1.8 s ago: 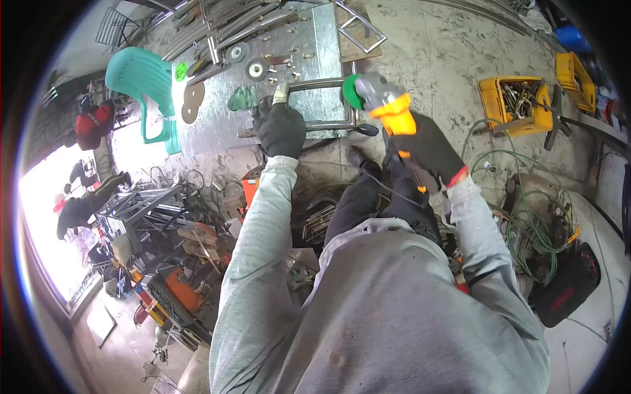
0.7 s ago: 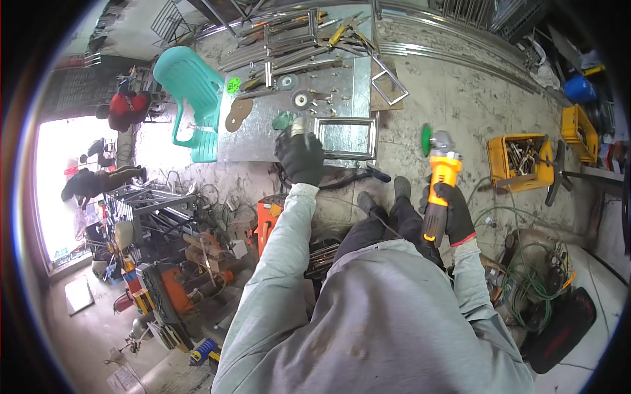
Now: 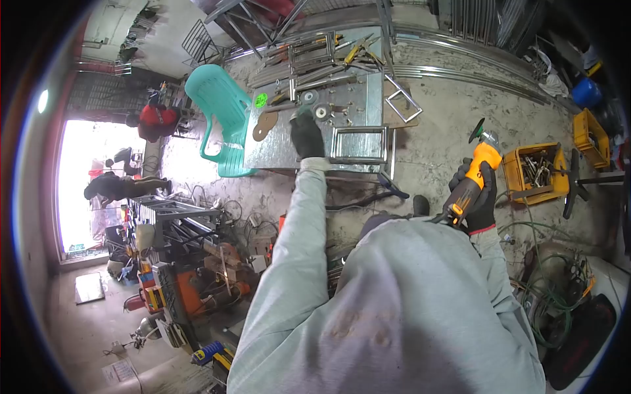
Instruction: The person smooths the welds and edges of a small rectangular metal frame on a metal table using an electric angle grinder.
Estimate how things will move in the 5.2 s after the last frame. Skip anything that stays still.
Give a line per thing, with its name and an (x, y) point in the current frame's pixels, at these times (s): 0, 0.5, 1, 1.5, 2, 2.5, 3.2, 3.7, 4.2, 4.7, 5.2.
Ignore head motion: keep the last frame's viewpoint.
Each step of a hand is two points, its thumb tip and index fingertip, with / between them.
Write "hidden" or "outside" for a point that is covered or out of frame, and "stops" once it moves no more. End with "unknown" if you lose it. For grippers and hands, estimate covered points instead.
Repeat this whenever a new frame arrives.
orange angle grinder with green disc: (478, 172) (460, 158) (464, 157) (467, 154) (469, 155) (468, 156) (481, 156) (478, 157) (477, 159) (480, 162) (475, 159)
rectangular steel tube frame with one extended side: (359, 145) (359, 145) (359, 145) (359, 145) (359, 145) (359, 145) (359, 145) (359, 145) (359, 145) (359, 145) (357, 161)
green lump of polishing compound: (304, 113) (414, 129) (438, 117) (453, 112) (451, 110) (452, 110) (387, 113) (293, 157) (300, 130) (303, 136) (303, 136)
left hand: (311, 113)/(311, 116) (407, 119)/(418, 122) (439, 122)/(434, 115) (457, 114)/(446, 104) (451, 112)/(442, 111) (453, 114)/(442, 113) (372, 113)/(391, 108) (300, 154)/(294, 154) (305, 133)/(293, 128) (306, 146)/(286, 153) (345, 167)/(337, 172)
right hand: (482, 165)/(468, 161) (464, 149)/(448, 149) (467, 151)/(453, 148) (470, 152)/(456, 151) (471, 151)/(457, 149) (471, 153)/(457, 149) (489, 157)/(468, 147) (487, 154)/(467, 145) (484, 155)/(466, 150) (486, 158)/(469, 153) (480, 154)/(463, 151)

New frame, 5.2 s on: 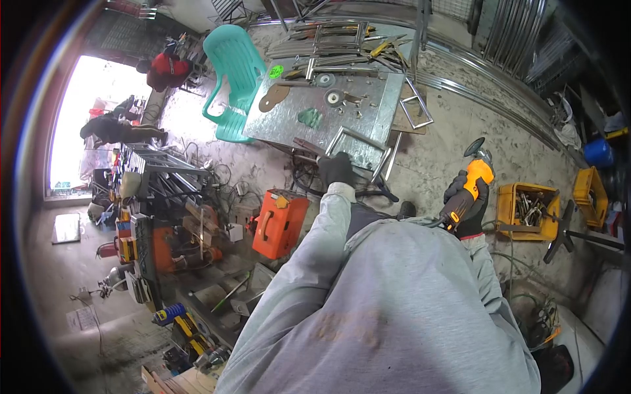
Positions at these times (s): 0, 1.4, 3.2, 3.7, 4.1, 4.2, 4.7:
thin flat metal strip: hidden hidden hidden hidden (301, 79) (290, 91) (286, 223)
left hand: (343, 158)/(334, 161) (351, 132)/(340, 125) (337, 92)/(323, 91) (327, 94)/(323, 90) (282, 83)/(283, 80) (265, 103)/(272, 96) (272, 237)/(276, 233)

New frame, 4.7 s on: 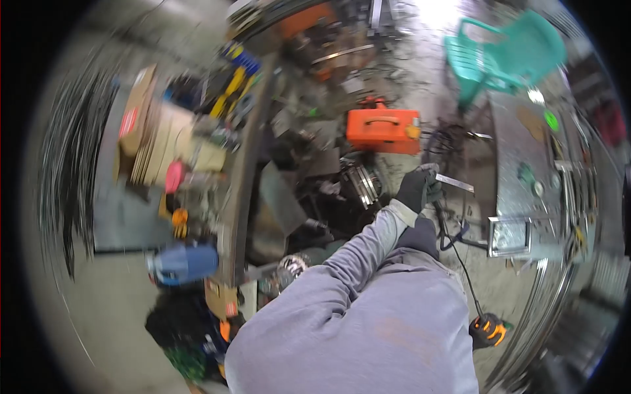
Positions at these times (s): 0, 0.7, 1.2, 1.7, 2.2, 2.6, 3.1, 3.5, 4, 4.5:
orange angle grinder with green disc: (493, 332) (503, 305) (498, 308) (487, 315) (494, 322) (489, 348) (488, 353) (500, 335) (491, 307) (522, 284)
thin flat metal strip: (450, 181) (219, 203) hidden hidden hidden hidden hidden hidden hidden hidden
left hand: (428, 167)/(433, 170) (203, 239)/(207, 238) (220, 227)/(214, 233) (230, 166)/(216, 157) (512, 209)/(517, 199) (530, 224)/(540, 218) (527, 231)/(537, 223) (527, 228)/(538, 223) (526, 232)/(532, 227) (526, 229)/(532, 224)
right hand: (498, 333)/(499, 322) (487, 277)/(490, 269) (490, 298)/(491, 298) (495, 313)/(488, 304) (499, 321)/(495, 314) (492, 346)/(490, 337) (492, 352)/(491, 344) (502, 330)/(499, 327) (486, 303)/(486, 304) (520, 280)/(517, 279)

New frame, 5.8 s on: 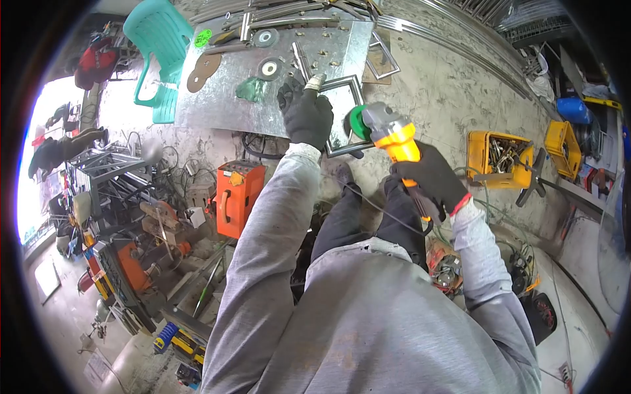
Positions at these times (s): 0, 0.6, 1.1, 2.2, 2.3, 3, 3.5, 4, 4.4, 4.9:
orange angle grinder with green disc: (402, 153) (430, 191) (411, 188) (408, 197) (408, 188) (409, 180) (409, 188) (409, 198) (400, 192) (399, 193)
left hand: (320, 97)/(319, 77) (320, 98)/(317, 78) (323, 104)/(321, 78) (318, 103)/(314, 78) (315, 104)/(313, 80) (309, 104)/(311, 80) (314, 106)/(312, 82) (320, 104)/(316, 79) (324, 105)/(319, 81) (328, 105)/(321, 82)
right hand: (396, 169)/(393, 158) (420, 202)/(416, 191) (406, 197)/(399, 190) (404, 204)/(396, 195) (410, 198)/(401, 191) (416, 190)/(398, 190) (411, 199)/(399, 192) (402, 217)/(406, 197) (392, 210)/(399, 191) (388, 208)/(394, 193)

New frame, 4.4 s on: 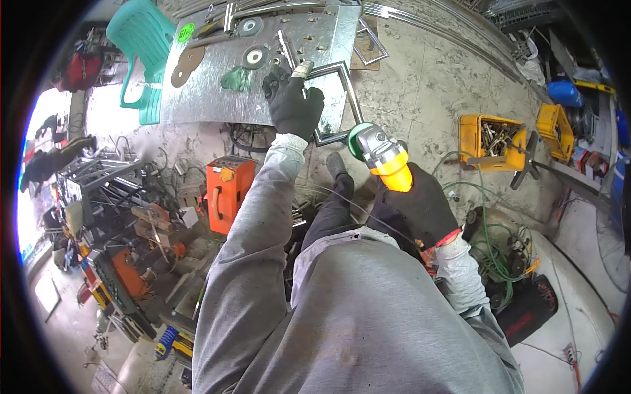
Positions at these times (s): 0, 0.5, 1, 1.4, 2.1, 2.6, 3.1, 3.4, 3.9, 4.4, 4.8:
orange angle grinder with green disc: (396, 175) (395, 176) (395, 176) (397, 179) (400, 180) (408, 176) (405, 170) (412, 175) (409, 173) (406, 169) (434, 179)
left hand: (313, 90)/(307, 67) (317, 91)/(308, 68) (316, 89)/(307, 65) (316, 88)/(306, 64) (313, 89)/(305, 63) (312, 89)/(306, 63) (311, 90)/(307, 65) (308, 90)/(303, 65) (305, 89)/(299, 64) (305, 90)/(300, 65) (323, 89)/(323, 67)
right hand: (390, 194)/(395, 175) (384, 192)/(390, 177) (387, 193)/(389, 179) (389, 195)/(392, 176) (392, 196)/(393, 177) (399, 194)/(399, 175) (399, 187)/(396, 170) (406, 186)/(399, 175) (412, 175)/(394, 173) (417, 166)/(390, 174) (437, 183)/(419, 182)

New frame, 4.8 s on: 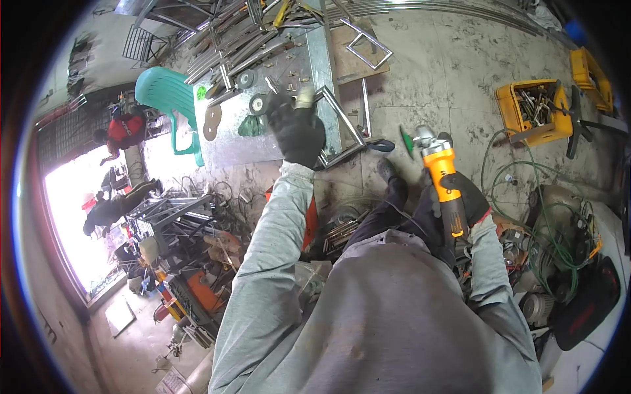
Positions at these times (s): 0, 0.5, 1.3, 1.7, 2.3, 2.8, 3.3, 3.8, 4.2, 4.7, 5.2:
orange angle grinder with green disc: (443, 175) (457, 185) (442, 186) (433, 180) (371, 171) (370, 159) (371, 166) (386, 170) (378, 154) (373, 135) (373, 138)
rectangular steel tube frame with one extended side: (330, 128) (298, 129) (288, 134) (319, 123) (325, 120) (323, 120) (320, 121) (319, 118) stops
left hand: (317, 117)/(310, 97) (288, 118)/(291, 112) (275, 138)/(273, 125) (327, 154)/(318, 138) (298, 127)/(294, 104) (299, 129)/(295, 104) (297, 130)/(294, 105) stops
right hand: (444, 180)/(430, 181) (458, 191)/(443, 185) (441, 194)/(431, 187) (422, 194)/(425, 181) (365, 188)/(379, 170) (363, 181)/(374, 162) (366, 186)/(371, 163) (376, 189)/(379, 168) (373, 174)/(373, 160) (366, 158)/(370, 143) (365, 157)/(369, 138)

